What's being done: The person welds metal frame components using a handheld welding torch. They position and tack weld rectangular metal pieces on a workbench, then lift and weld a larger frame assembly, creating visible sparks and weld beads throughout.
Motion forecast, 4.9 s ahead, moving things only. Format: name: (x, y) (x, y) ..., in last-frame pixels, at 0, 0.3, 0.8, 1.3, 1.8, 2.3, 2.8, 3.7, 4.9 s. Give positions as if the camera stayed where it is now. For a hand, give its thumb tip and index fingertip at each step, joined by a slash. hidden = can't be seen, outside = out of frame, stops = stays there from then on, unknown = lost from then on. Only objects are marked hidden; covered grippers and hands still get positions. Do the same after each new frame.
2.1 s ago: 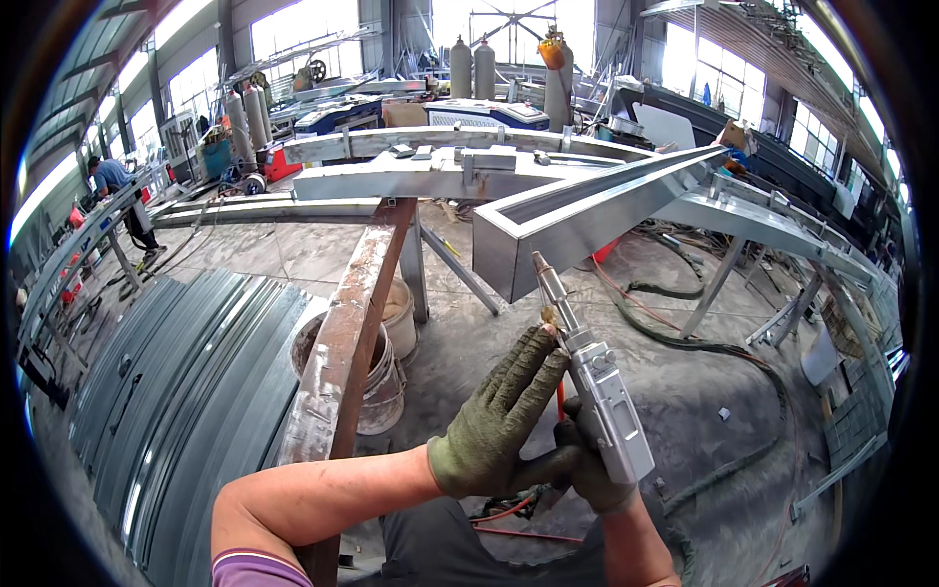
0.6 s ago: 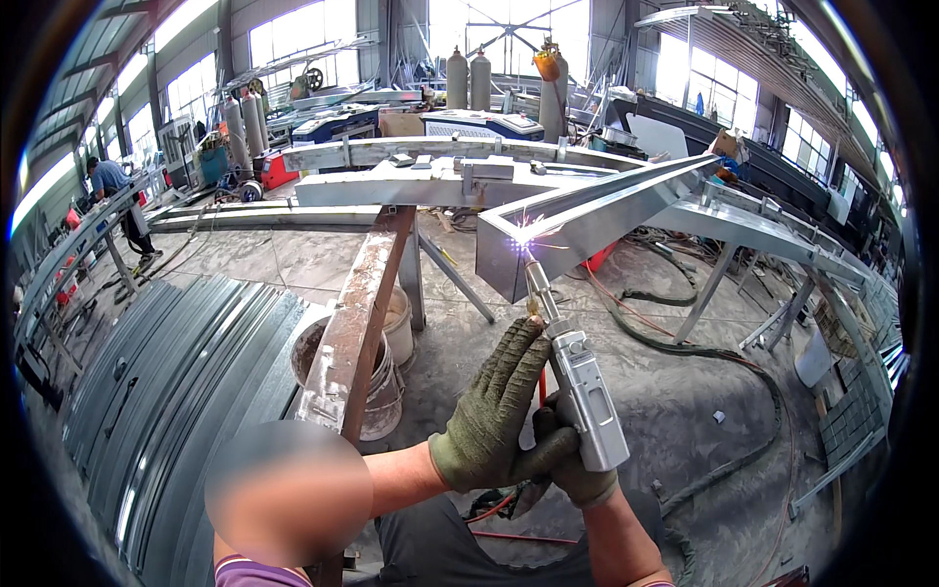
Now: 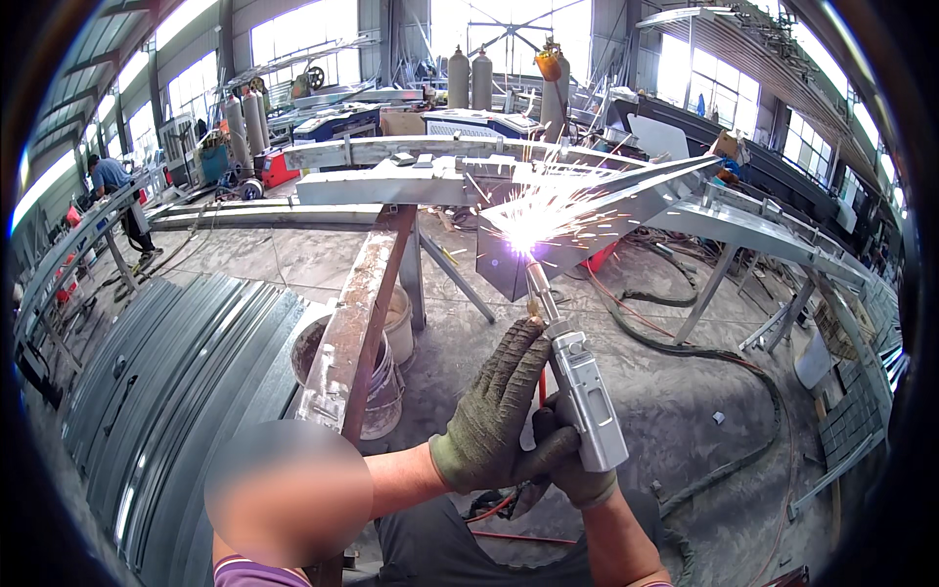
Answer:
silver handheld welding torch: (582, 384) (582, 385) (581, 389) (583, 390) (582, 393) (581, 395) (581, 396) stops
right hand: (536, 423)/(539, 411) (535, 427)/(540, 408) (537, 427)/(541, 413) (535, 433)/(541, 415) (530, 436)/(543, 416) (532, 435)/(542, 418) (537, 434)/(543, 422) (541, 432)/(544, 435) (541, 439)/(543, 437)

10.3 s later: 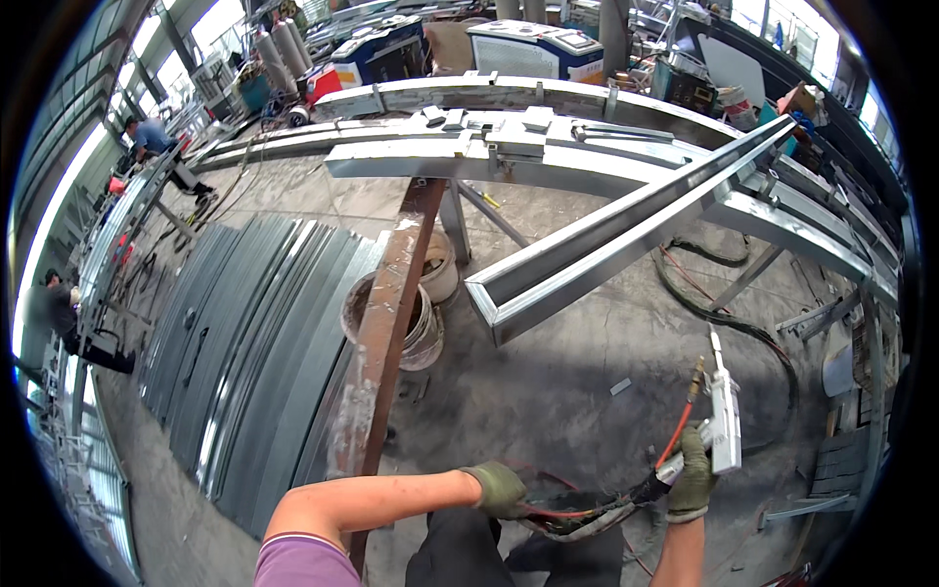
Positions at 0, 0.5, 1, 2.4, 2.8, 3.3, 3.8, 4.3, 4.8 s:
silver handheld welding torch: (722, 417) (833, 498) (826, 496) (786, 473) (777, 487) (784, 434) (805, 507) (774, 522) (781, 532)
long tapered metal frame: (634, 226) (634, 226) (698, 178) (717, 172) (697, 193) (692, 200) (688, 227) (696, 214) (698, 196)
left hand: (522, 511)/(510, 500) (577, 581)/(557, 567) (529, 276)/(500, 266) (562, 354)/(519, 293) (561, 324)/(524, 318) (575, 333)/(545, 320) (572, 345)/(564, 340) (552, 365)/(548, 361) (569, 327)/(567, 321)
right hand: (686, 431)/(686, 431) (803, 513)/(801, 509) (791, 516)/(798, 508) (736, 494)/(742, 495) (729, 503)/(738, 500) (742, 462)/(743, 458) (762, 544)/(766, 530) (730, 570)/(738, 553) (738, 568)/(747, 555)

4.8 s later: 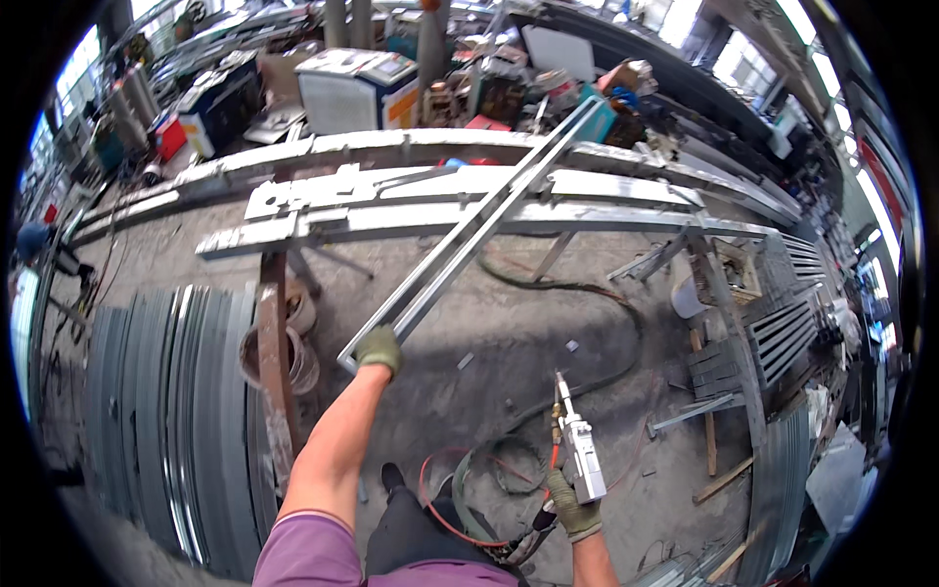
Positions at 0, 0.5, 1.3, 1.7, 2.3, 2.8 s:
silver handheld welding torch: (580, 451) (539, 427) (476, 397) (462, 390) (442, 407) (409, 421)
long tapered metal frame: (478, 223) (457, 250) stops
left hand: (393, 344)/(392, 339) (408, 494)/(401, 482) (366, 457)/(359, 446) (361, 405)/(356, 393) (392, 426)/(385, 395) (385, 436)/(398, 414)
right hand: (551, 477)/(556, 467) (513, 458)/(514, 449) (454, 423)/(455, 413) (439, 407)/(441, 396) (416, 415)/(419, 407) (392, 423)/(399, 414)

